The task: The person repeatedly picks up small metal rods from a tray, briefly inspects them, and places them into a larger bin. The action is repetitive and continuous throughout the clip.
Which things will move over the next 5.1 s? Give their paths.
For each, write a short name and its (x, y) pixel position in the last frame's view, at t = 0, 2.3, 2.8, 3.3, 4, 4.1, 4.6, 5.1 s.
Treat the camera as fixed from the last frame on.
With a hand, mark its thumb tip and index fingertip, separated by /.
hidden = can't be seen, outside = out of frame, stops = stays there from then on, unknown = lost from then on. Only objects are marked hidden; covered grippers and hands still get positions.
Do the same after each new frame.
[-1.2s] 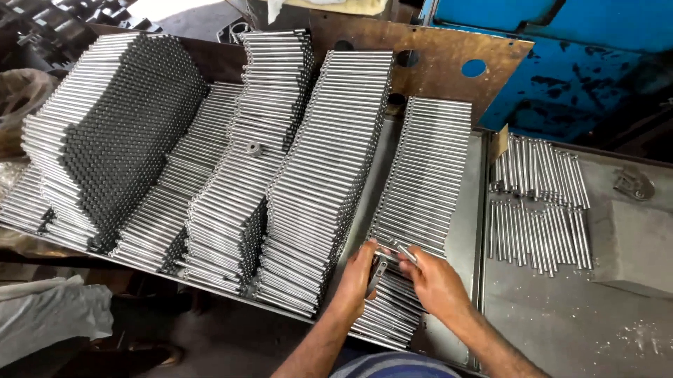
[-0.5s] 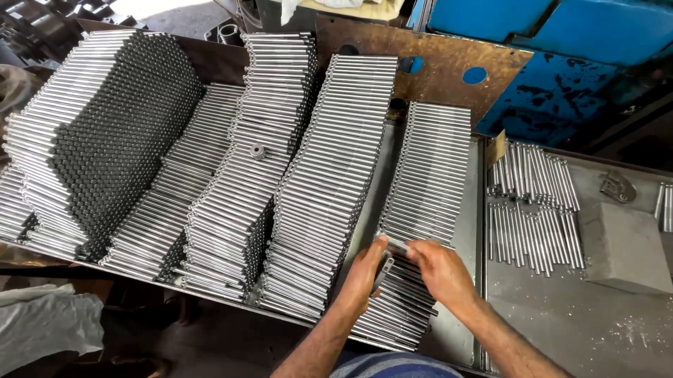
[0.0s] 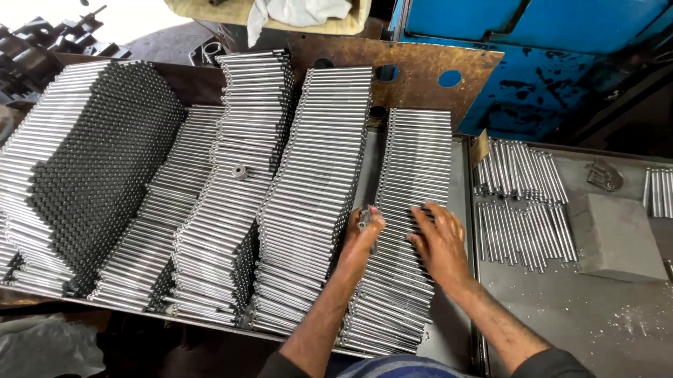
small metal gauge: (364, 220) hidden (387, 234) (387, 289) (372, 298) (355, 295) (370, 285) (375, 283)
bunch of steel rods: hidden (663, 274) outside (538, 274) (400, 271) (402, 269) (394, 260) (398, 249)
right hand: (409, 236)/(413, 207) (654, 280)/(664, 286) outside/(671, 274) (517, 278)/(509, 270) (401, 291)/(400, 294) (403, 283)/(404, 286) (393, 281)/(391, 282) (397, 262)/(401, 254)

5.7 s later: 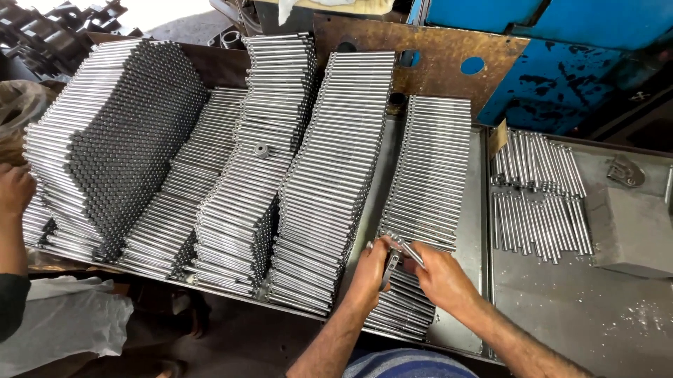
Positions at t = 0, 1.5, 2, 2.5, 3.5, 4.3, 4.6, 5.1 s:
small metal gauge: (390, 267) (388, 270) (384, 216) (426, 207) (433, 205) (398, 200) (418, 206) (399, 282)
bunch of steel rods: hidden hidden hidden outside outside outside (626, 302) (538, 269)
left hand: (382, 238)/(395, 250) (383, 244)/(399, 253) (398, 215)/(391, 207) (440, 206)/(427, 186) (446, 201)/(430, 189) (410, 194)/(403, 184) (427, 197)/(416, 185) (403, 256)/(401, 248)
right hand: (410, 262)/(405, 252) (400, 266)/(397, 277) (498, 245)/(469, 231) (662, 332)/outside outside outside (618, 290)/(615, 282) (515, 277)/(510, 273)

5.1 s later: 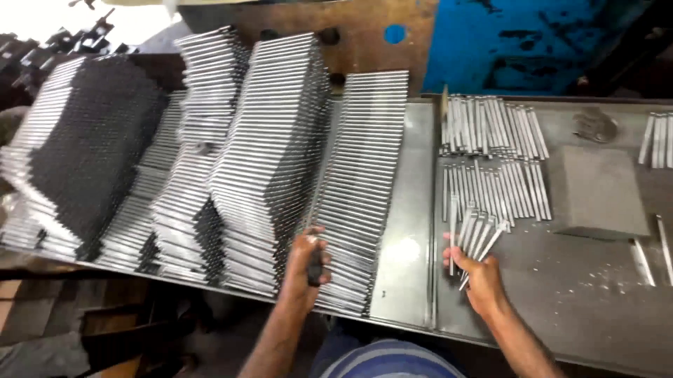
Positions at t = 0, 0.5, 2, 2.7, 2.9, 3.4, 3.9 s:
small metal gauge: (314, 262) (313, 265) (316, 239) (291, 240) (298, 240) (294, 238) (291, 229)
bunch of steel rods: (473, 242) (347, 242) (332, 218) (340, 200) (330, 204) (337, 195) (333, 190)
left hand: (315, 238)/(321, 230) (309, 240)/(327, 247) (307, 209)/(320, 224) (283, 207)/(308, 223) (284, 204)/(308, 216) (284, 205)/(311, 221) (284, 200)/(311, 216)
right hand: (450, 251)/(448, 247) (343, 264)/(342, 266) (332, 235)/(331, 233) (354, 215)/(348, 206) (341, 216)/(337, 206) (348, 206)/(344, 190) (351, 207)/(337, 191)

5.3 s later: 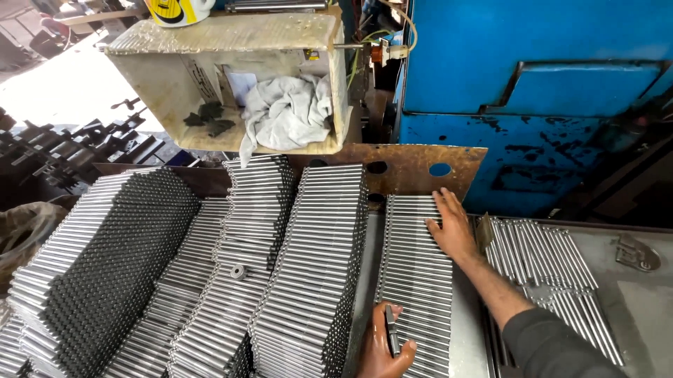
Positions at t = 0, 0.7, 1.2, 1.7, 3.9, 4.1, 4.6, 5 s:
small metal gauge: (391, 331) (393, 330) (373, 313) (359, 302) outside outside outside outside
bunch of steel rods: hidden hidden outside outside hidden outside (419, 359) (421, 377)
right hand: (427, 221)/(437, 195) (617, 339)/(624, 317) outside outside unknown

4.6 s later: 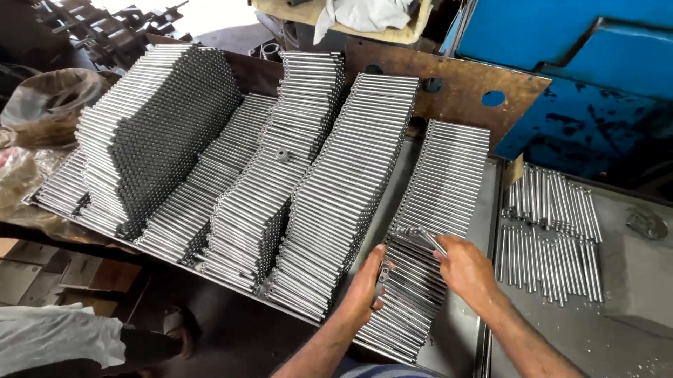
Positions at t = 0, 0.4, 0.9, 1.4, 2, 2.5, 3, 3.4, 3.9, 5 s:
small metal gauge: (382, 279) (399, 264) (397, 256) (397, 256) (401, 260) (430, 274) (387, 279) (369, 290) (402, 277) (391, 252)
bunch of steel rods: (426, 240) (426, 250) (426, 242) (428, 224) (433, 239) (489, 246) (542, 291) (571, 203) (417, 267) hidden
left hand: (381, 245)/(389, 255) (397, 240)/(401, 251) (397, 230)/(402, 242) (396, 221)/(393, 238) (402, 235)/(409, 252) (447, 291)/(441, 270) (413, 288)/(402, 265) (395, 297)/(380, 274) (399, 251)/(411, 264) (402, 215)/(411, 227)
right hand: (441, 256)/(437, 242) (421, 266)/(418, 260) (421, 250)/(419, 239) (432, 239)/(432, 235) (422, 253)/(421, 257) (495, 257)/(488, 250) (524, 285)/(528, 277) (544, 215)/(551, 202) (429, 279)/(416, 270) (437, 235)/(440, 216)

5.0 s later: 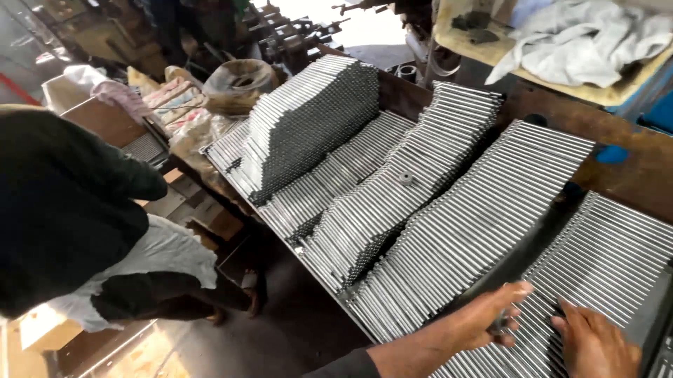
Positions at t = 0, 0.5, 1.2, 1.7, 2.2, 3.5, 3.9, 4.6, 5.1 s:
small metal gauge: (501, 320) (527, 279) (549, 296) (581, 207) (596, 255) (580, 322) (580, 319) (513, 366) (474, 338)
bunch of steel rods: hidden hidden hidden hidden outside outside outside (568, 369) (539, 313)
left hand: (532, 287)/(533, 302) (553, 285)/(524, 271) (574, 313)/(563, 279) (619, 210)/(583, 203) (621, 256)/(613, 241) (605, 336)/(584, 295) (605, 333)/(590, 299) (533, 333)/(530, 358) (490, 301)/(495, 332)
right hand: (558, 323)/(568, 304) (546, 338)/(561, 309) (622, 253)/(624, 233) outside outside outside outside outside (557, 349)/(551, 332)

